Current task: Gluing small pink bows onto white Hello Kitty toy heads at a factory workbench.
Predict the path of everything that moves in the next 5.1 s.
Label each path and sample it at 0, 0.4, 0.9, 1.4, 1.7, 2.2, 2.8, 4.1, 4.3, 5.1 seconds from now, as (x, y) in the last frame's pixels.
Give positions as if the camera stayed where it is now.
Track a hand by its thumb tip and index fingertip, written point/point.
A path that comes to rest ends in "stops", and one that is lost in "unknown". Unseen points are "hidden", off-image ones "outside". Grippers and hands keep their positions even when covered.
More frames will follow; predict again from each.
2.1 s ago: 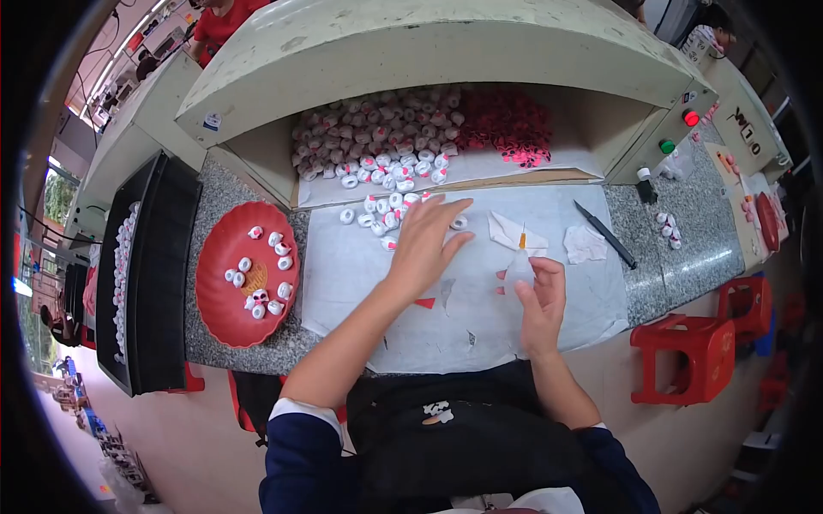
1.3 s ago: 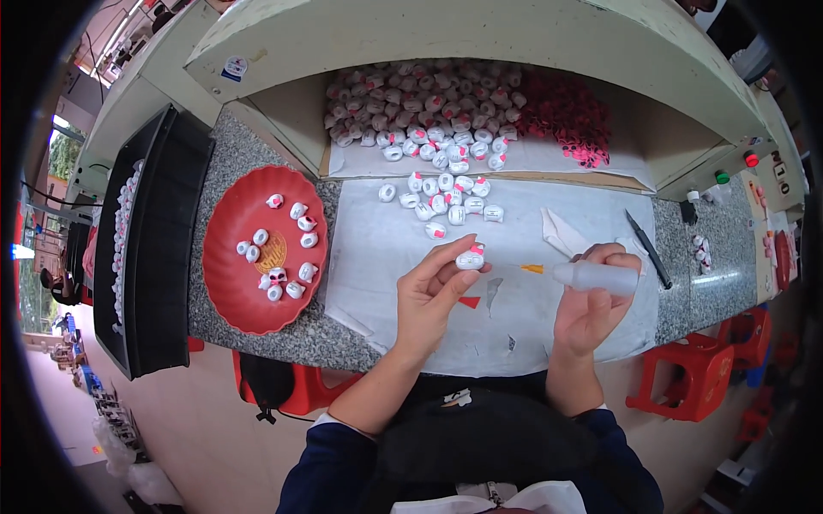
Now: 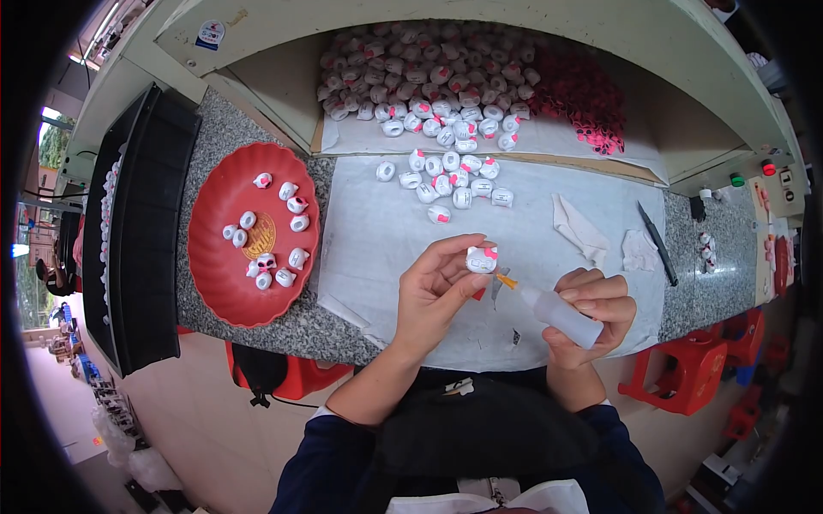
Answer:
glue bottle with orange nozzle: (562, 316) (565, 318) (564, 319) (563, 319) (562, 320) (644, 284) (650, 311) (646, 312) (643, 324) (599, 311)
small crumpled white tissue: (639, 251) (639, 251) (639, 251) (639, 251) (639, 251) (639, 251) (639, 251) (673, 260) (671, 215) (642, 237)
left hand: (484, 279)/(477, 238) (485, 278)/(479, 239) (485, 280)/(478, 239) (486, 283)/(479, 242) (482, 279)/(475, 242) (486, 276)/(481, 256) (617, 234)/(625, 215) (667, 245)/(666, 245) (660, 212)/(657, 207) (615, 288)/(623, 283)
right hand: (533, 335)/(584, 306) (534, 334)/(589, 307) (531, 334)/(584, 309) (527, 336)/(583, 310) (525, 335)/(583, 310) (636, 300)/(659, 289) (642, 315)/(659, 285) (643, 314)/(653, 285) (642, 326)/(651, 294) (673, 264)/(683, 236)

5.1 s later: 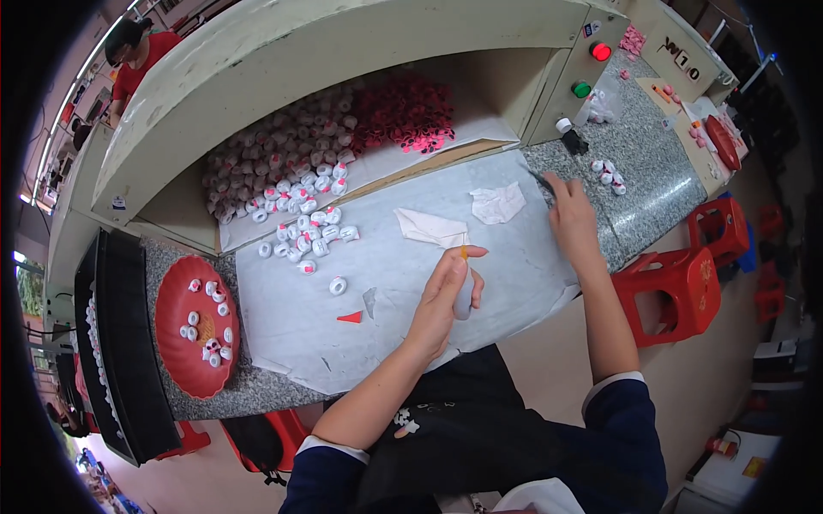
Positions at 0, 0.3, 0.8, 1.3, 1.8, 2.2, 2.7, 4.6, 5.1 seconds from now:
glue bottle with orange nozzle: (463, 290) (465, 303) (474, 311) (472, 316) (470, 319) (471, 318) (466, 318) (461, 314) (459, 299)
small crumpled white tissue: (496, 203) (496, 203) (496, 203) (496, 203) (496, 203) (496, 203) (496, 203) (496, 203) (483, 254)
black utility knife: (547, 186) (519, 264) (541, 270) (561, 245) (556, 255) (548, 253) (540, 270) (552, 195) (562, 205)
left hand: (464, 263)/(483, 254) (469, 265)/(484, 271) (485, 271)/(493, 288) (482, 277)/(491, 293) (481, 276)/(486, 289) (477, 277)/(487, 293) (477, 275)/(488, 289) (467, 270)/(479, 289) (466, 272)/(468, 277)
right hand: (559, 208)/(551, 178) (544, 275)/(527, 251) (538, 286)/(514, 268) (562, 260)/(545, 234) (557, 269)/(537, 245) (553, 267)/(531, 246) (546, 276)/(522, 256) (567, 201)/(551, 178) (494, 250)/(487, 242)

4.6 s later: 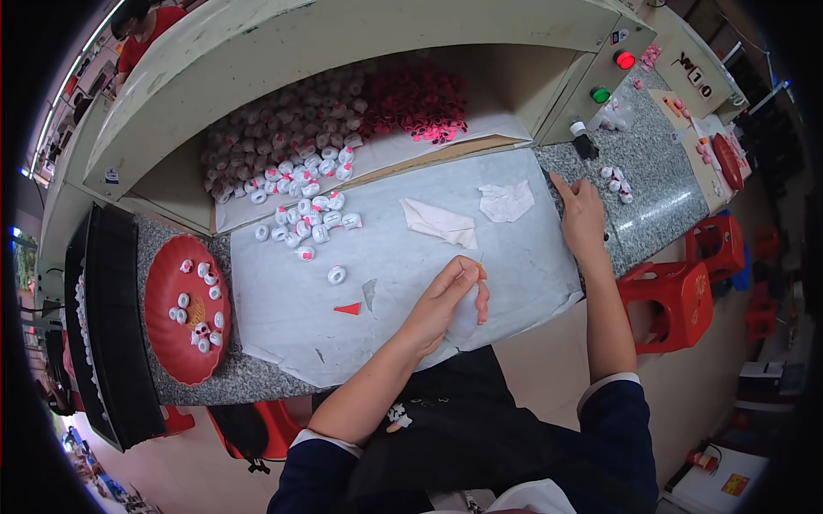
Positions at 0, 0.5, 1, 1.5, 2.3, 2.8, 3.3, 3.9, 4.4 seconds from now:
white Hello Kitty toy head: (337, 274) (337, 274) (337, 274) (337, 274) (340, 272) (321, 286) (328, 291) stops
glue bottle with orange nozzle: (464, 312) (463, 296) (458, 295) (429, 281) (407, 279) (406, 262) (374, 313) (372, 317) (379, 319)
small crumpled white tissue: (505, 200) (489, 252) (504, 253) (517, 186) stops
left hand: (473, 267)/(484, 287) (472, 269)/(474, 275) (474, 275)/(472, 279) (442, 265)/(445, 266) (342, 286)/(327, 265) (328, 298)/(313, 267) (333, 306)/(317, 280) stops
right hand: (574, 205)/(560, 179) (501, 248)/(495, 240) (516, 235)/(514, 230) (501, 254)/(491, 235) (413, 287)/(410, 259) (401, 272)/(425, 234) (359, 343)/(390, 297) (358, 349)/(385, 303) (362, 347)/(390, 306)

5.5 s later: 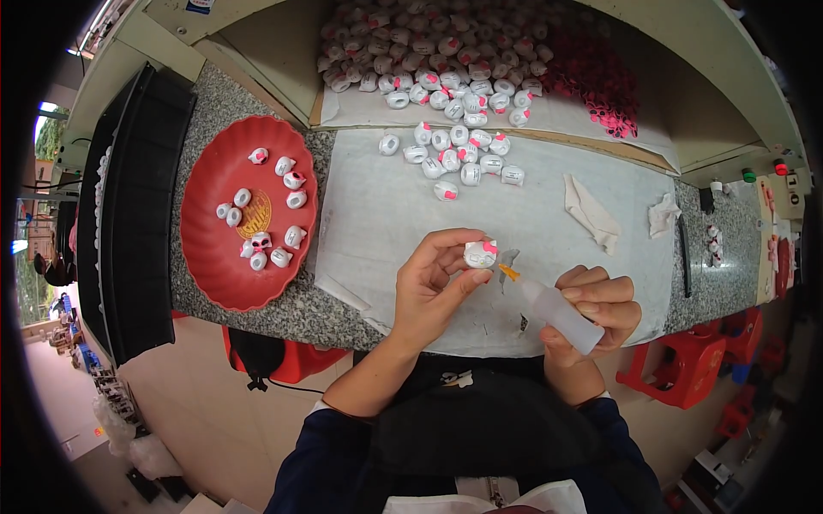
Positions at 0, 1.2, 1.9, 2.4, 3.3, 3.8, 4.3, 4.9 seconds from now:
white Hello Kitty toy head: (481, 253) (485, 257) (478, 250) (464, 244) (468, 244) (470, 244) (472, 250) (477, 249)
glue bottle with orange nozzle: (561, 316) hidden (582, 309) (609, 107) (578, 118) (598, 129) (614, 171) (565, 269)
tiny pink and black toy glasses: hidden hidden hidden hidden hidden (577, 121) (577, 164) (502, 272)
left hand: (484, 275)/(476, 236) (490, 277)/(486, 241) (484, 271)/(481, 237) (473, 264)/(460, 227) (477, 265)/(466, 227) (479, 264)/(467, 227) (479, 270)/(468, 232) (481, 267)/(473, 234)

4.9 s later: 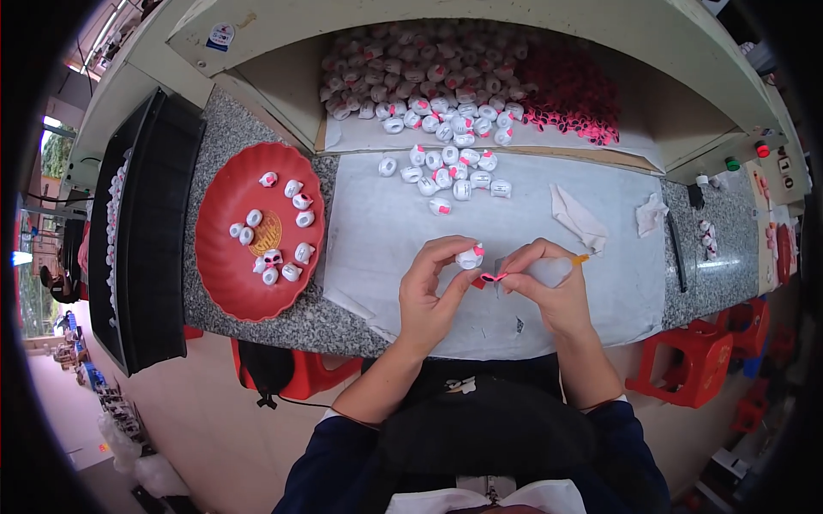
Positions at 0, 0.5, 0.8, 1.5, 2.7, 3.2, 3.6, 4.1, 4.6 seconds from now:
white Hello Kitty toy head: (469, 257) (478, 267) (478, 269) (491, 284) (492, 291) (493, 280) (396, 260) (294, 238) (294, 238)
glue bottle with orange nozzle: (550, 270) (536, 266) (534, 270) (535, 276) (534, 281) (532, 278) (553, 271) (542, 255) (578, 276)
tiny pink and black toy glasses: (492, 276) (480, 273) (477, 277) (492, 293) (492, 300) hidden hidden hidden hidden
white Hello Kitty toy head: (440, 206) (440, 206) (440, 206) (440, 206) (440, 206) (440, 206) (440, 206) (446, 227) (462, 255)
left hand: (474, 274)/(465, 243) (476, 278)/(475, 254) (480, 282)/(475, 250) (484, 300)/(489, 274) (484, 309)/(485, 283) (485, 300)/(489, 273) (352, 226)/(351, 199) (448, 242)/(448, 216) (465, 273)/(466, 243)
right hand: (507, 280)/(514, 272) (496, 277)/(506, 267) (495, 276)/(512, 254) (495, 299)/(493, 269) (496, 305)/(491, 275) (496, 292)/(497, 268) (514, 280)/(522, 267) (533, 274)/(539, 241) (569, 292)/(593, 256)

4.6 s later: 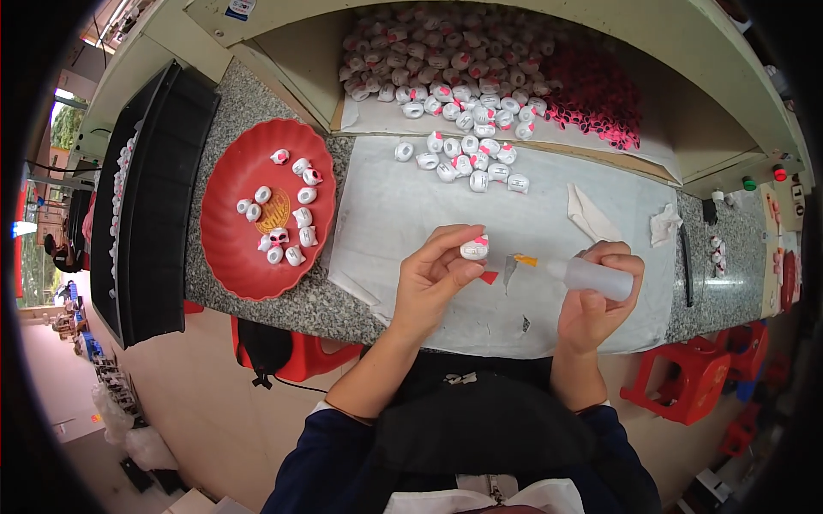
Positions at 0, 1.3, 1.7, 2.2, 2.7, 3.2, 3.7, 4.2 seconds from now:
glue bottle with orange nozzle: (592, 278) (552, 306) (553, 308) (550, 308) (544, 313) (604, 260) (562, 132) (565, 120)
right hand: (581, 293)/(608, 259) (524, 321)/(569, 298) (522, 323)/(571, 300) (518, 325)/(566, 301) (512, 328)/(555, 305) (589, 271)/(615, 248) (558, 134)/(570, 130) (563, 128)/(576, 119)

